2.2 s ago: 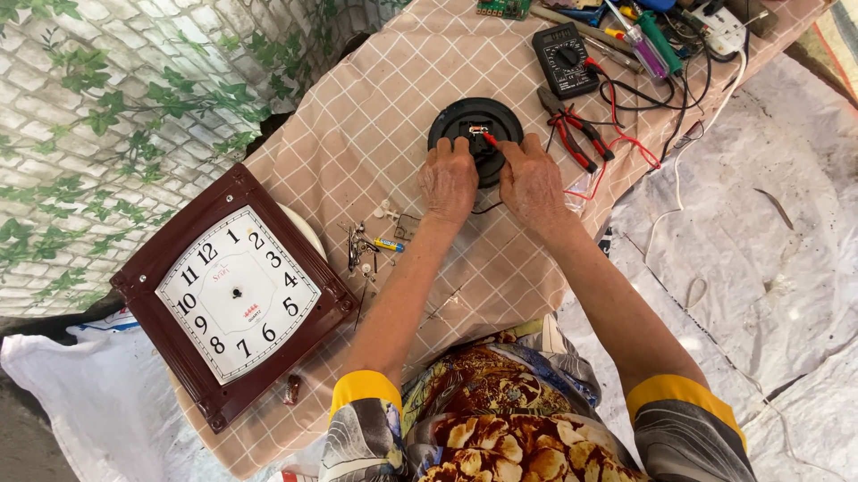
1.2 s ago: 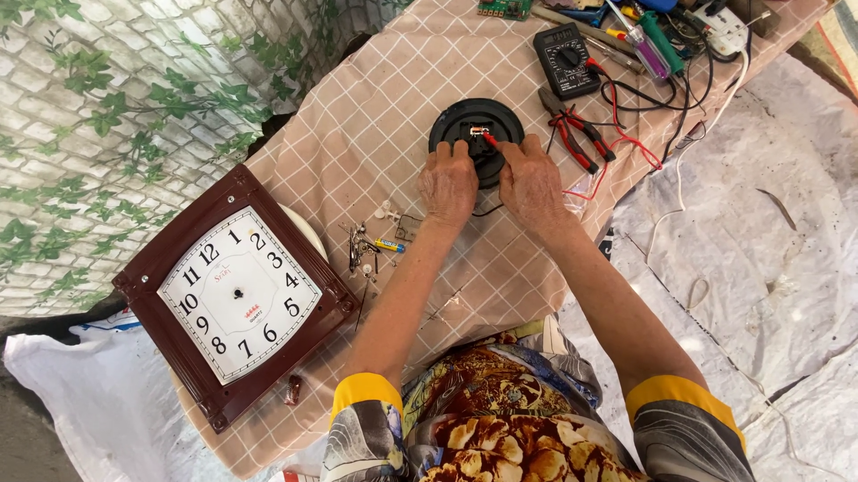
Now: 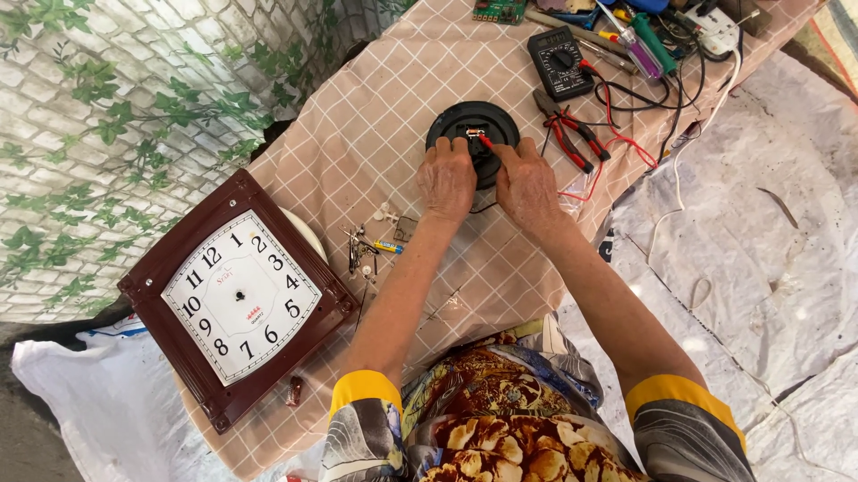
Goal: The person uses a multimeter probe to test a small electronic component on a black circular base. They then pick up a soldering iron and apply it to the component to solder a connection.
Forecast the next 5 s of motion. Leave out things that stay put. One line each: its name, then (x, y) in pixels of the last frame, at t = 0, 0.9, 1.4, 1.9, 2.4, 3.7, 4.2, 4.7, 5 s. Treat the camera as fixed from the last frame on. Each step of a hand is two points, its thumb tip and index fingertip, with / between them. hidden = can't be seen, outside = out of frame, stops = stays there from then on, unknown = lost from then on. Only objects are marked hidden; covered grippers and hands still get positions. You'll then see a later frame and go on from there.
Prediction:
red multimeter probe: (489, 145) (492, 145) (492, 145) (502, 143) (497, 165) (632, 33) outside (594, 25) (579, 23)
black multimeter probe: (468, 141) (465, 143) (468, 143) (458, 142) (488, 172) (633, 44) outside hidden hidden
left hand: (458, 152)/(459, 155) (457, 156)/(459, 160) (460, 156)/(461, 157) (454, 149)/(454, 140) (481, 161)/(481, 151) (578, 178)/(588, 161) (584, 186)/(594, 174) (538, 150)/(525, 116) (533, 150)/(526, 120)
right hand: (505, 169)/(493, 148) (508, 170)/(496, 150) (508, 169)/(496, 150) (514, 165)/(503, 144) (511, 176)/(508, 165) (634, 53)/(634, 45) outside (604, 42)/(599, 31) (573, 47)/(578, 44)

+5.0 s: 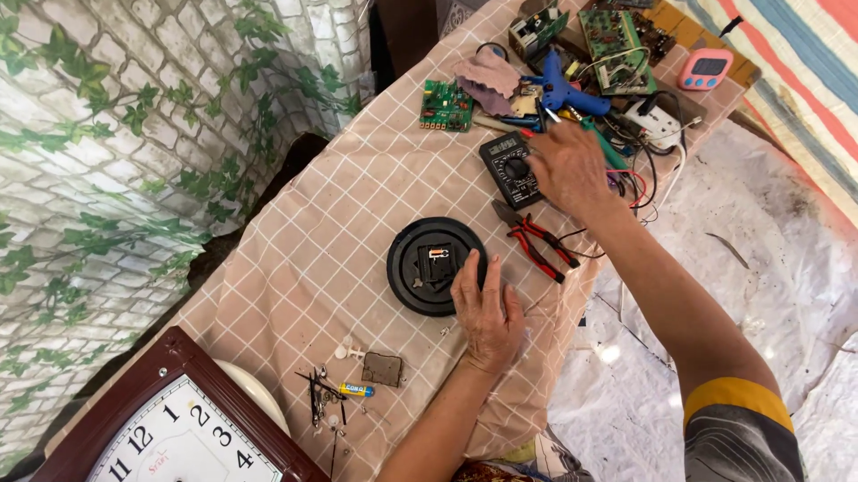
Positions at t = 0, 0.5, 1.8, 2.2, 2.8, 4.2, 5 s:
green-handled soldering iron: (590, 129) (590, 129) (590, 129) (590, 129) (586, 131) (528, 236) (491, 271)
left hand: (507, 285)/(495, 257) (502, 281)/(501, 257) (499, 279)/(501, 258) (506, 282)/(506, 264) (506, 281)/(510, 263) (543, 298)/(515, 258) (533, 270)/(512, 248)
right hand: (529, 159)/(533, 154) (509, 165)/(520, 158) (511, 168)/(520, 158) (539, 168)/(541, 160) (611, 155)/(609, 150) (587, 265)/(572, 243) (631, 207)/(649, 184)

